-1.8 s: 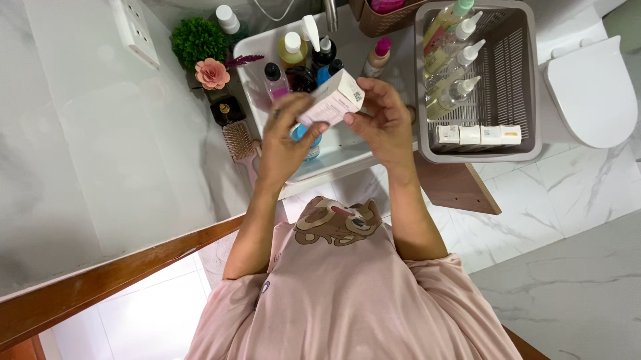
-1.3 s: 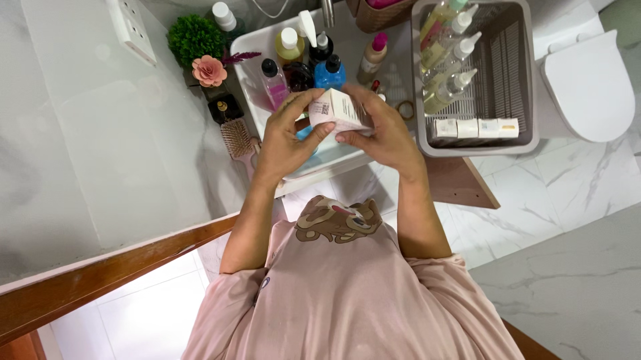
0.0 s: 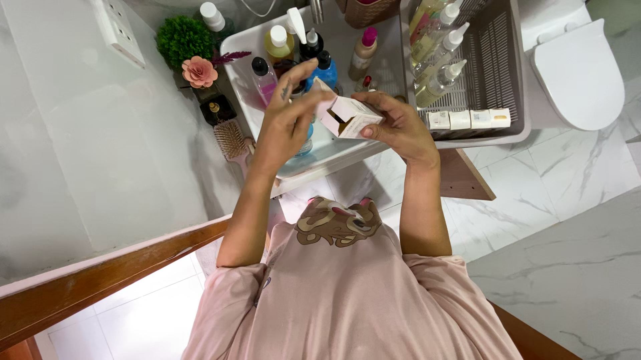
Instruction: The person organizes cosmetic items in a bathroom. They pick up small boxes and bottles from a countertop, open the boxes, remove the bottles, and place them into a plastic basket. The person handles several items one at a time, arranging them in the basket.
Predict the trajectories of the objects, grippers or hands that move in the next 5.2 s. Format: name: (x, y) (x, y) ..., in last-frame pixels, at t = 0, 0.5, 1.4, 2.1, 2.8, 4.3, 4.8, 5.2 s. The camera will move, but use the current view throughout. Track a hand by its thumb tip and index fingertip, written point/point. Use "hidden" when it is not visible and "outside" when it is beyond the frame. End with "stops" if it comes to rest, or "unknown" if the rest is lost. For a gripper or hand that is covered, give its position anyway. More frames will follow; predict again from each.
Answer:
small white cosmetic box: (351, 117) (353, 115) (363, 111) (364, 111) (365, 114) (339, 118) (340, 114) (340, 112)
yellow bottle with black cap: hidden (344, 124) (332, 106) (327, 106) (325, 111) hidden hidden hidden
left hand: (314, 105)/(332, 95) (340, 133)/(336, 117) (314, 107)/(311, 96) (307, 105)/(300, 94) (306, 103)/(292, 107) (322, 98)/(314, 93) (330, 107)/(329, 87) (324, 104)/(322, 90)
right hand: (363, 131)/(357, 96) (364, 130)/(358, 96) (369, 128)/(366, 90) (370, 128)/(368, 90) (369, 132)/(369, 93) (336, 138)/(344, 98) (338, 135)/(356, 82) (339, 134)/(363, 81)

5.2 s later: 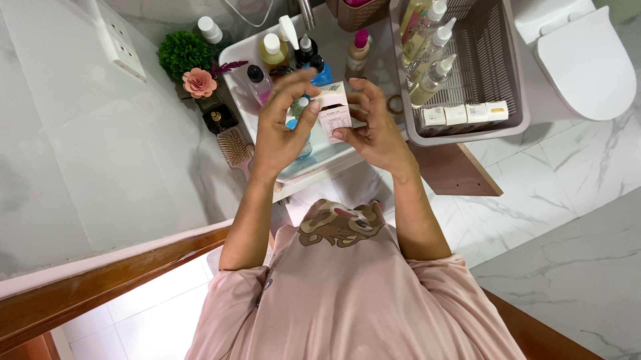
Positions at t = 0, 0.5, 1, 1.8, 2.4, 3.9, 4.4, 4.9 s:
left hand: (317, 105)/(313, 91) (320, 105)/(319, 92) (324, 108)/(323, 97) (338, 114)/(337, 95) (337, 113)/(339, 96) (324, 115)/(337, 102) (325, 115)/(332, 99) (325, 115)/(343, 98)

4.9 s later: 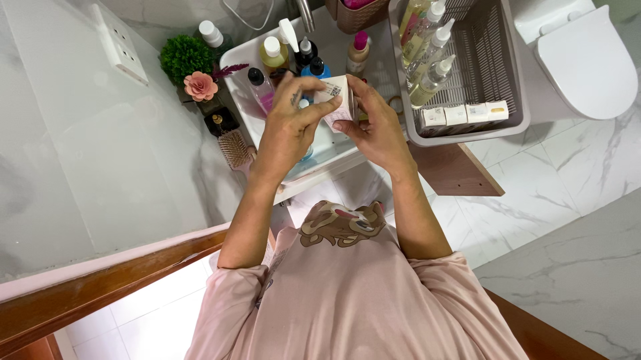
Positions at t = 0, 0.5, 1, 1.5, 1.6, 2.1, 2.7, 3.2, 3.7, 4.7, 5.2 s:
small white cosmetic box: (335, 101) (347, 85) (376, 83) (462, 83) (473, 78) (512, 70) (503, 72) (495, 77) (478, 94) (473, 102) (473, 99)
left hand: (324, 115)/(341, 97) (359, 110)/(342, 79) (389, 92)/(373, 80) (489, 94)/(497, 59) (502, 85)/(514, 53) (548, 79)/(565, 37) (525, 83)/(531, 48) (498, 95)/(497, 62) (480, 119)/(488, 110) (484, 125)/(490, 105) (493, 121)/(492, 85)
right hand: (332, 126)/(347, 75) (350, 113)/(371, 69) (391, 108)/(407, 79) (485, 104)/(510, 59) (499, 103)/(521, 59) (543, 82)/(579, 40) (538, 80)/(561, 42) (520, 82)/(531, 56) (501, 98)/(508, 75) (502, 101)/(501, 81) (533, 94)/(538, 73)

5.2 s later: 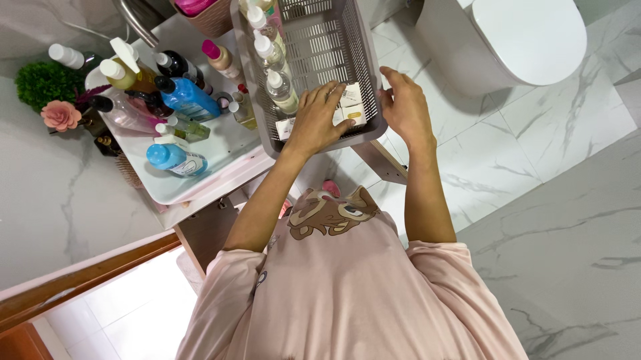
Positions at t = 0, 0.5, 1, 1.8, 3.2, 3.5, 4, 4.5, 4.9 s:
left hand: (352, 123)/(342, 84) (354, 128)/(345, 92) (341, 128)/(335, 98) (335, 122)/(331, 100) (118, 134)/(108, 137) (100, 142)/(99, 141) (71, 141)/(58, 127) (81, 133)/(62, 120) (82, 131)/(50, 116)
right hand: (380, 92)/(381, 68) (380, 95)/(381, 73) (388, 95)/(387, 78) (380, 89)/(380, 76) (210, 81)/(201, 63) (200, 81)/(192, 64) (185, 83)/(177, 67) (171, 95)/(163, 78) (178, 103)/(169, 90)

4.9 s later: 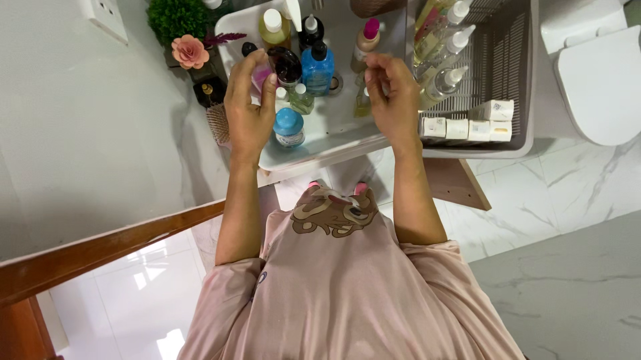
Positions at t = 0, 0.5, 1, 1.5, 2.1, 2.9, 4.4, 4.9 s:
clear glass perfume bottle: (363, 105) (363, 105) (348, 109) (342, 109) (342, 109) (319, 112) (315, 110) (321, 114)
silver perfume cap: (367, 92) (361, 98) (356, 104) (349, 102) (348, 102) (336, 89) (354, 100) (357, 99)
left hand: (275, 76)/(260, 53) (271, 75)/(260, 52) (270, 82)/(259, 60) (284, 93)/(277, 74) (290, 97)/(284, 79) (321, 119)/(314, 92) (319, 116)/(310, 90) (324, 117)/(315, 94)
right hand: (369, 73)/(370, 59) (357, 105)/(355, 82) (351, 110)/(358, 92) (347, 109)/(349, 91) (348, 112)/(351, 91) (328, 110)/(339, 77) (321, 101)/(327, 81) (324, 97)/(332, 83)

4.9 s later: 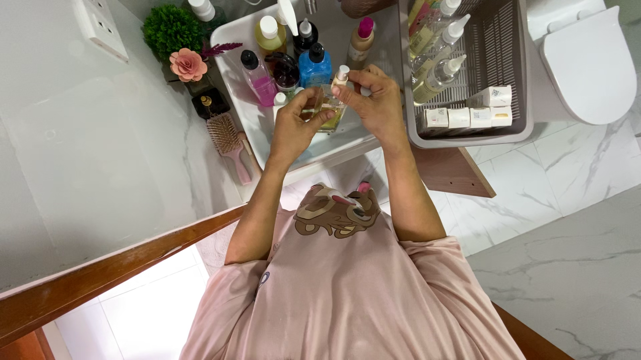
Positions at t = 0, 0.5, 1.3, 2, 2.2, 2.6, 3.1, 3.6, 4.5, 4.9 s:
clear glass perfume bottle: (330, 110) (326, 107) (330, 108) (330, 110) (329, 109) (331, 110) (329, 114) (335, 109) (431, 79) (543, 5)
silver perfume cap: (366, 92) (380, 80) (362, 63) (353, 77) (350, 76) (356, 78) (354, 83) (349, 73) (464, 41) outside
left hand: (333, 113)/(323, 90) (325, 104)/(321, 89) (333, 114)/(325, 89) (333, 113)/(324, 89) (333, 112)/(324, 88) (334, 114)/(325, 89) (334, 116)/(326, 91) (336, 106)/(329, 83) (431, 84)/(424, 50) (469, 37)/(467, 10)
right hand: (334, 92)/(340, 78) (376, 86)/(385, 60) (355, 70)/(372, 41) (357, 76)/(359, 56) (355, 79)/(357, 56) (358, 79)/(365, 59) (355, 85)/(360, 66) (373, 86)/(368, 77) (454, 76)/(458, 56) outside

